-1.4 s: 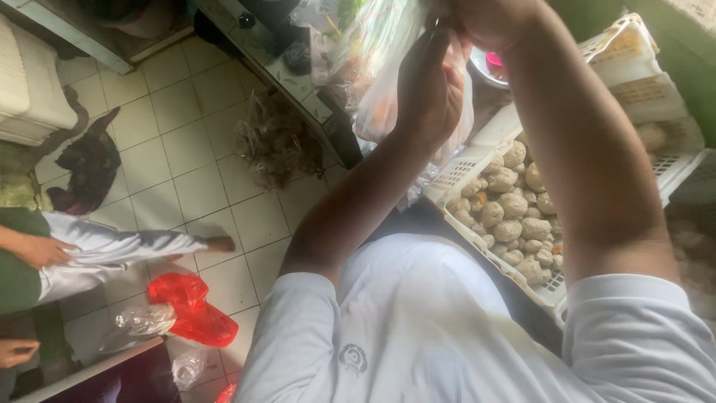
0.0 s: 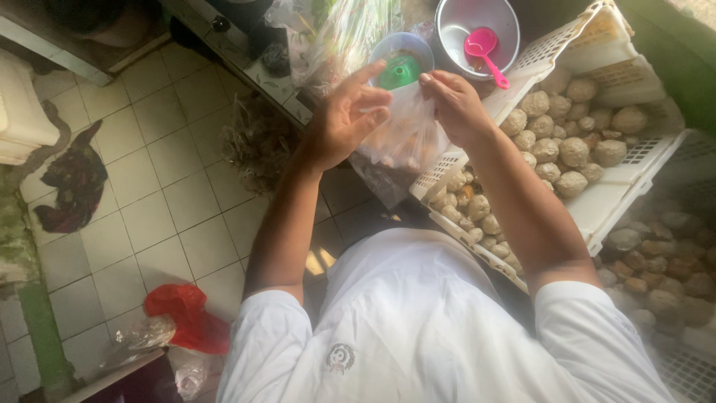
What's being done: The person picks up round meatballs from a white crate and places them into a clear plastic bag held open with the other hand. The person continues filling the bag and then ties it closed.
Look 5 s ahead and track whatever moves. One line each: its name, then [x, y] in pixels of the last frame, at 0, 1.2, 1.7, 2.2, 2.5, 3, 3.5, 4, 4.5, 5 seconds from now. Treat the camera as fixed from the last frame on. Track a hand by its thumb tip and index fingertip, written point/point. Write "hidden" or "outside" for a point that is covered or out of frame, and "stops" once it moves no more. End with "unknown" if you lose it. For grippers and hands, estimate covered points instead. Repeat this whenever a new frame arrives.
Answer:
clear plastic bag of brownish meatballs with loop handles: [399, 132] [416, 116] [406, 136] [406, 134] [408, 136] [403, 136] [413, 128] [406, 99] [424, 81] [411, 114]
left hand: [388, 121]/[381, 72] [347, 108]/[362, 97] [422, 138]/[395, 96] [411, 126]/[419, 103] [414, 128]/[421, 108] [358, 113]/[357, 113] [416, 136]/[402, 88] [404, 67]/[405, 70] [408, 20]/[412, 9] [404, 75]/[409, 59]
right hand: [418, 80]/[411, 93] [440, 22]/[436, 48] [421, 88]/[420, 95] [431, 101]/[425, 107] [426, 100]/[421, 113] [440, 84]/[454, 80] [405, 90]/[406, 85] [465, 52]/[480, 2] [460, 81]/[463, 47] [454, 69]/[460, 69]

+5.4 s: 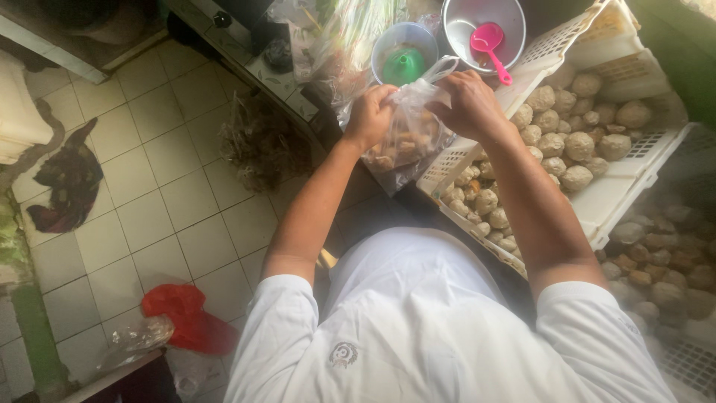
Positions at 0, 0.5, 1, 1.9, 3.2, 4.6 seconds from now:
clear plastic bag of brownish meatballs with loop handles: [405, 132] [415, 141] [420, 136] [422, 134] [399, 136] [423, 148]
left hand: [393, 102]/[397, 89] [423, 121]/[428, 104] [417, 124]/[419, 111] [407, 132]/[411, 128] [367, 154]/[366, 152] [369, 154]/[401, 144]
right hand: [433, 105]/[441, 90] [432, 118]/[435, 102] [429, 113]/[427, 109] [444, 99]/[440, 99] [482, 61]/[480, 56] [490, 74]/[478, 87]

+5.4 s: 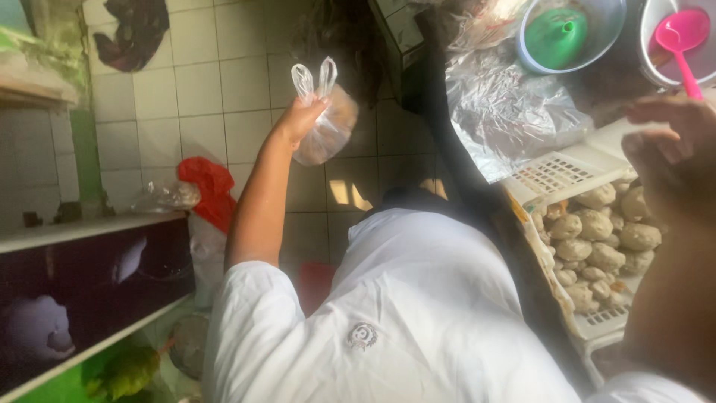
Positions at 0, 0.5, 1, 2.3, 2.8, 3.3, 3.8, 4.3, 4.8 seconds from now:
clear plastic bag of brownish meatballs with loop handles: [324, 125] [409, 157] [535, 123] [511, 85] [345, 87] [265, 104] [277, 117] [289, 97] [281, 76]
empty clear plastic bag with red print: [506, 118] [506, 118] [506, 118] hidden [458, 87] [434, 47] stops
left hand: [327, 99]/[331, 99] [409, 134]/[416, 105] [542, 91]/[542, 85] unknown
right hand: [624, 143]/[633, 113] [448, 150]/[446, 110] [640, 107]/[632, 101] [590, 3]/[596, 1] [527, 80]/[535, 48] [596, 120]/[612, 95] [469, 122]/[477, 109] [422, 153]/[428, 143] [435, 185]/[438, 177]

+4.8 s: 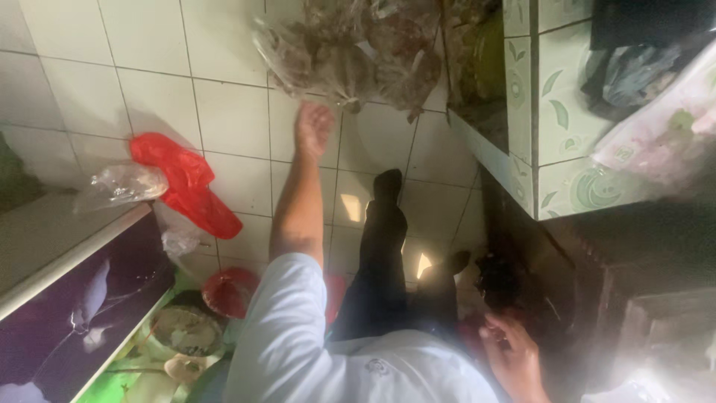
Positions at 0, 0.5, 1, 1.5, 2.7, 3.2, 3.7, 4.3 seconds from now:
tied clear plastic bag of meatballs: hidden hidden hidden hidden [402, 68] [323, 39] outside [286, 16]
left hand: [305, 75]/[318, 82] [340, 250]/[335, 251] [344, 201]/[338, 199] [388, 145]/[385, 136] [372, 69]/[371, 39] [289, 19]/outside outside [361, 93]/[347, 94]
right hand: [483, 334]/[488, 318] [480, 314]/[483, 301] [463, 284]/[465, 274] [515, 147]/[532, 152] [527, 187]/[563, 178] [522, 187]/[557, 180] [531, 182]/[565, 172] [545, 180]/[577, 166]

